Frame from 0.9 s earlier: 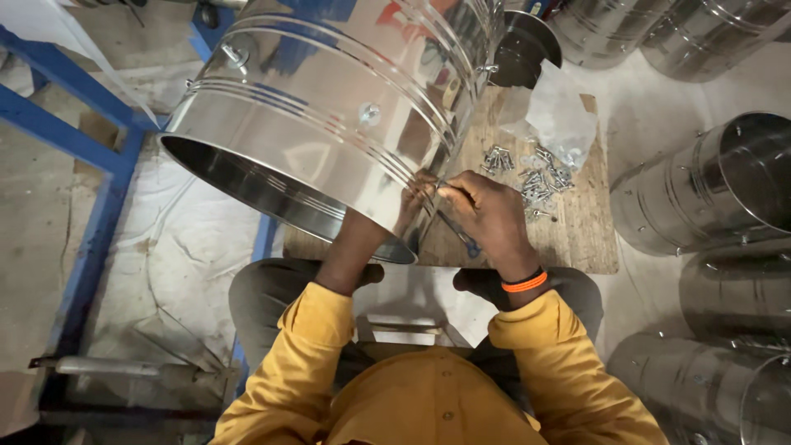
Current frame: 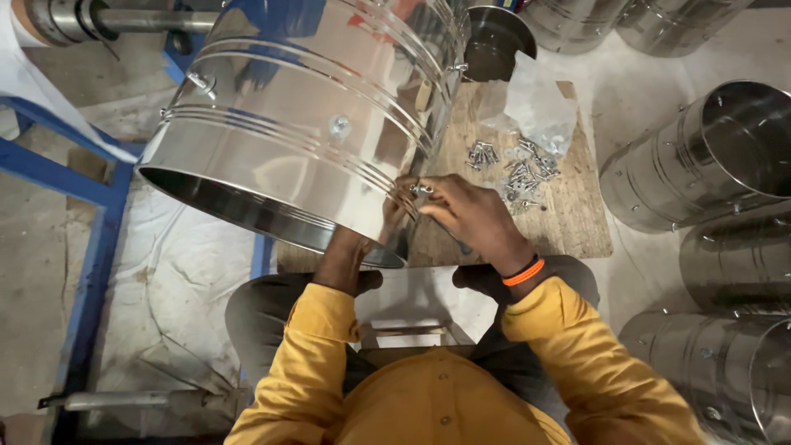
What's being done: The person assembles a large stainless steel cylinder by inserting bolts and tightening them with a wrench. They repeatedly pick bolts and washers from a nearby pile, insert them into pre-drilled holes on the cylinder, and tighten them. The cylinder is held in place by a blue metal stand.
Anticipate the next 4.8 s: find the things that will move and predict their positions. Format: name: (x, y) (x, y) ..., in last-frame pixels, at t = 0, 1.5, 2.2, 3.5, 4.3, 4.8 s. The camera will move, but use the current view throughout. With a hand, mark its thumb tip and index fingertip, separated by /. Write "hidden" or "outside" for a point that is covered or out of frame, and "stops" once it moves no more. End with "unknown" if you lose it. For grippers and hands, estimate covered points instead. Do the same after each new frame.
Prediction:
left hand: (402, 189)/(413, 185) (403, 187)/(410, 184) (400, 185)/(409, 182) (388, 180)/(397, 172) (387, 181)/(397, 174) (391, 183)/(401, 177)
right hand: (429, 205)/(428, 182) (423, 194)/(427, 196) (430, 200)/(442, 188) (427, 187)/(434, 196) (427, 190)/(432, 207) (442, 184)/(442, 176)

